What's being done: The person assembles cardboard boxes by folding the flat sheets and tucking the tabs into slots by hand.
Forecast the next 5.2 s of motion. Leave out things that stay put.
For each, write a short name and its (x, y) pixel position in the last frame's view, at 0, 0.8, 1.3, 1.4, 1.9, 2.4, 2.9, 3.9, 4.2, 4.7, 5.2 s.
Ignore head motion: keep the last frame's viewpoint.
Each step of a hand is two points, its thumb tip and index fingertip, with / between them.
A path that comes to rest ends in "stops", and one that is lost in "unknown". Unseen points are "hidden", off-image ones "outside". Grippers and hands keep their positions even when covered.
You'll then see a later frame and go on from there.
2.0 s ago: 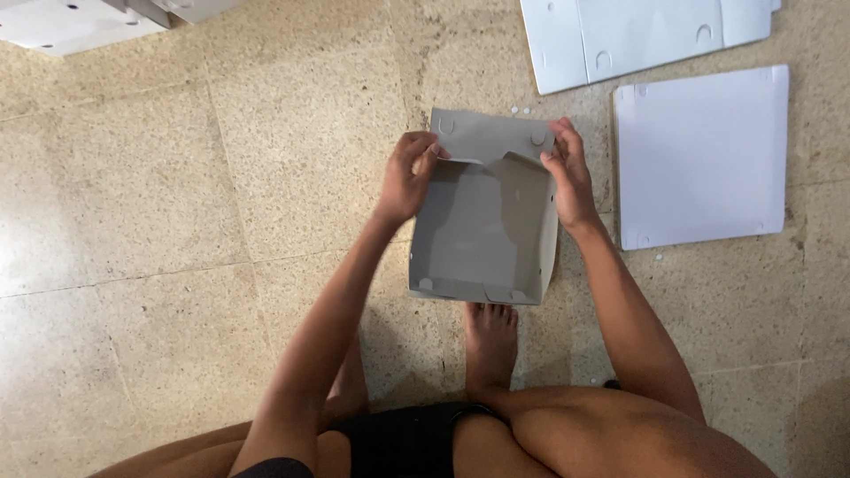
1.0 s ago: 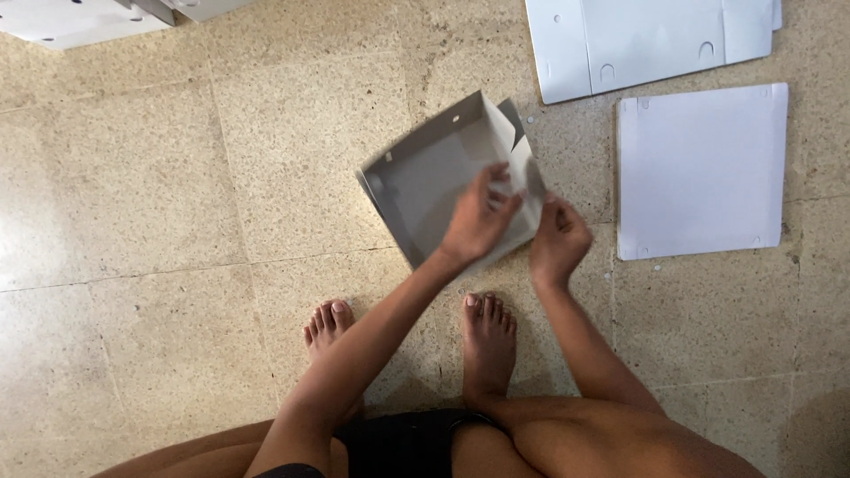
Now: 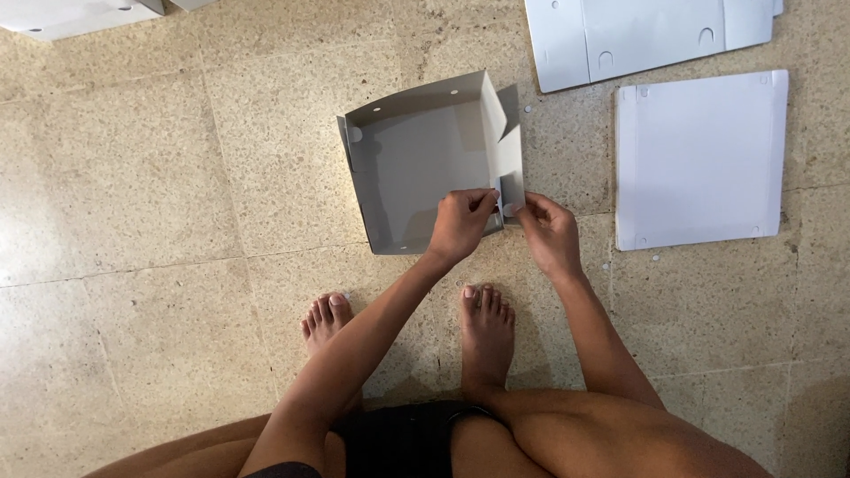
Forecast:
deep gray cardboard box: (428, 165) (423, 164) (421, 168) (434, 177) (443, 198) (430, 213) (434, 214) (431, 216) (429, 214) (421, 217) (438, 206)
left hand: (488, 194)/(497, 201) (498, 207)/(502, 189) (498, 222)/(495, 204) (499, 235)/(500, 215) (502, 224)/(504, 213) (493, 187)/(497, 161) (484, 184)/(496, 166) (495, 176)/(500, 170) (491, 175)/(491, 160) (488, 177)/(468, 161) (513, 210)/(516, 203)
right hand: (516, 205)/(513, 198) (511, 207)/(509, 200) (502, 204)/(502, 205) (502, 192)/(509, 185) (520, 184)/(518, 160) (514, 177)/(512, 175) (512, 174)/(511, 181) (505, 176)/(506, 179) (503, 177)/(507, 169) (495, 197)/(489, 180) (524, 201)/(525, 189)

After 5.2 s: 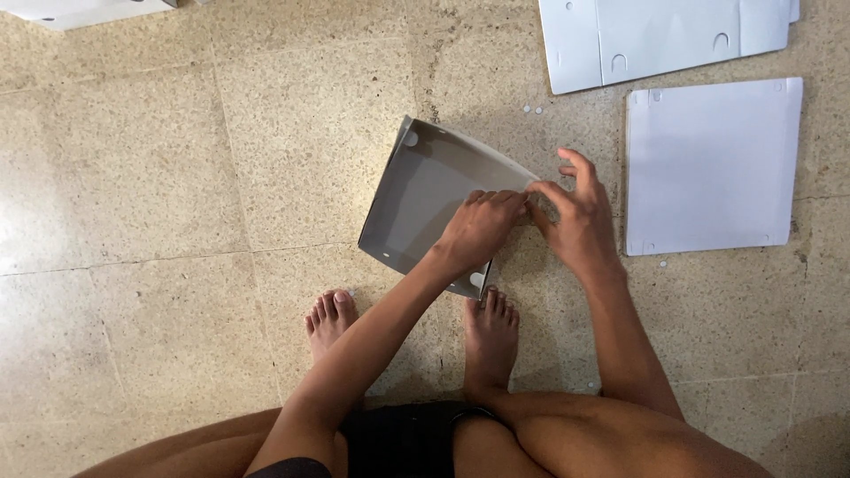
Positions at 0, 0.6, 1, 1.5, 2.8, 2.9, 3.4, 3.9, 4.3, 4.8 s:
deep gray cardboard box: (445, 204) (488, 129) (470, 131) (464, 126) (447, 102) (425, 98) (399, 86) (302, 83) (283, 108) (283, 108)
shallow white and gray cardboard lid: (713, 166) (713, 166) (713, 166) (713, 166) (713, 166) (713, 166) (713, 166) (713, 166) (721, 167) (802, 181)
left hand: (521, 211)/(524, 204) (477, 228)/(506, 211) (454, 217)/(366, 160) (401, 173)/(352, 132) (424, 185)/(358, 155) (455, 216)/(417, 174) (402, 175)/(407, 171) (300, 178)/(301, 163) (487, 192)/(498, 141) (656, 252)/(688, 219)
right hand: (533, 201)/(534, 189) (530, 219)/(539, 218) (514, 211)/(552, 155) (475, 233)/(498, 207) (469, 213)/(480, 181) (454, 234)/(464, 194) (590, 203)/(632, 177) (622, 201)/(659, 182) (651, 201)/(653, 196) (763, 212)/(753, 212)

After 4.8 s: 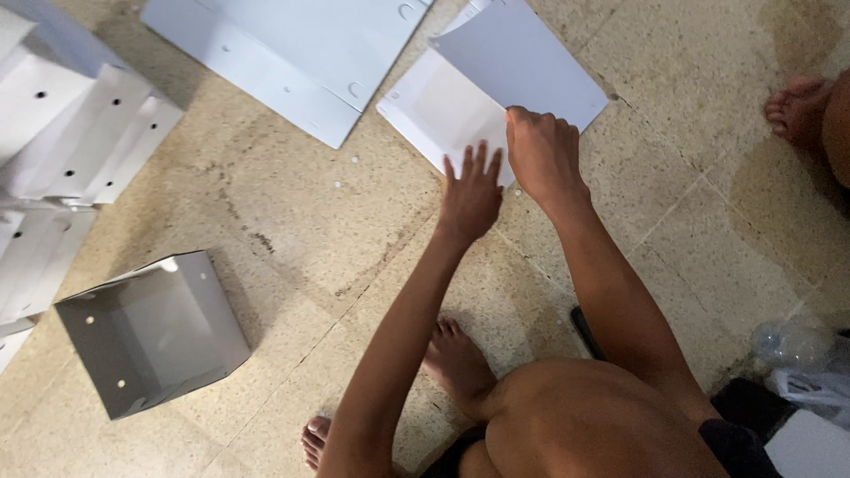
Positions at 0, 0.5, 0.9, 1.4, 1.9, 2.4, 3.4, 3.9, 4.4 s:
shallow white and gray cardboard lid: (521, 73) (542, 61) (399, 166) (323, 240) (331, 251) (345, 276) (333, 266) (334, 273) (329, 272)
left hand: (499, 193)/(495, 153) (461, 149)/(462, 129) (359, 246)/(349, 234) (324, 310)/(303, 297) (321, 308)/(289, 291) (298, 301)/(248, 285) (313, 231)/(298, 210) (248, 255)/(244, 237) (252, 220)/(254, 206)
right hand: (513, 119)/(514, 120) (636, 61)/(635, 102) (485, 165)/(481, 174) (395, 223)/(380, 202) (393, 237)/(381, 215) (368, 215)/(361, 194) (345, 198)/(342, 197) (347, 201)/(347, 200) (353, 207)/(347, 197)

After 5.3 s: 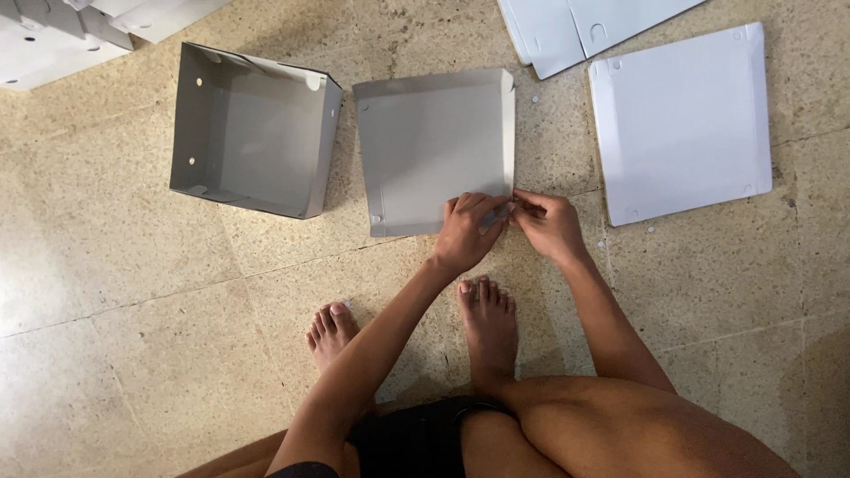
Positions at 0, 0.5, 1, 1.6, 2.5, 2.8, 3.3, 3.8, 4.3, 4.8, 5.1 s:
shallow white and gray cardboard lid: (436, 151) (424, 145) (418, 141) (425, 144) (411, 140) (402, 137) stops
left hand: (503, 219)/(506, 199) (506, 211)/(499, 195) (495, 196)/(494, 185) (579, 187)/(604, 168) (493, 201)/(486, 184) (479, 197)/(473, 189) (467, 194)/(464, 185) (470, 195)/(471, 190) (472, 196)/(474, 190) (473, 199)/(477, 192) (475, 193)/(475, 185)
right hand: (509, 209)/(511, 193) (509, 197)/(507, 187) (501, 195)/(502, 179) (611, 183)/(624, 167) (497, 186)/(495, 191) (480, 191)/(475, 195) (472, 193)/(470, 193) (471, 192)/(470, 194) (477, 197)/(483, 195) (481, 198)/(483, 194) (479, 192)/(478, 186)

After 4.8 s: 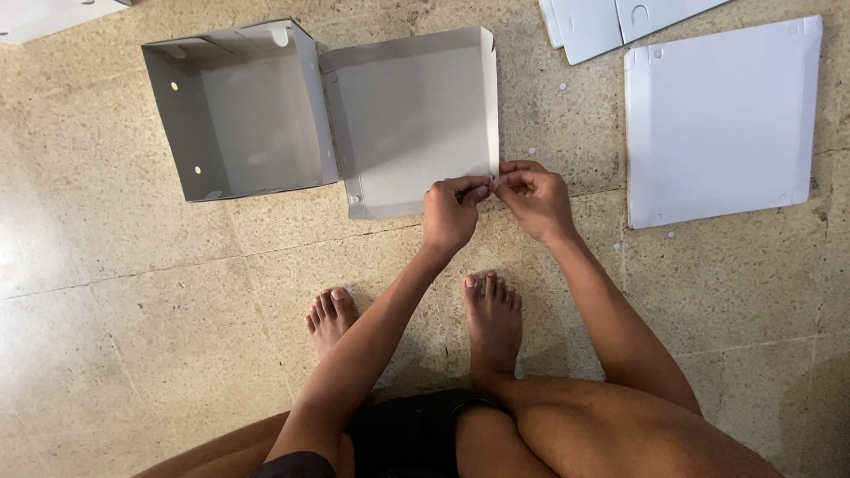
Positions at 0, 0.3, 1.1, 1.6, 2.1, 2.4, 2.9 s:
shallow white and gray cardboard lid: (413, 123) (411, 117) (426, 158) (435, 172) (429, 185) stops
left hand: (487, 190)/(492, 183) (490, 184)/(491, 176) (497, 220)/(501, 207) (521, 99)/(504, 112) (495, 132)/(498, 122) (501, 136)/(499, 123) (497, 128)/(500, 123)
right hand: (495, 190)/(498, 185) (494, 184)/(494, 178) (499, 150)/(515, 130) (519, 141)/(525, 116) (515, 124)/(512, 124) (508, 126)/(505, 127) (511, 126)/(504, 129)

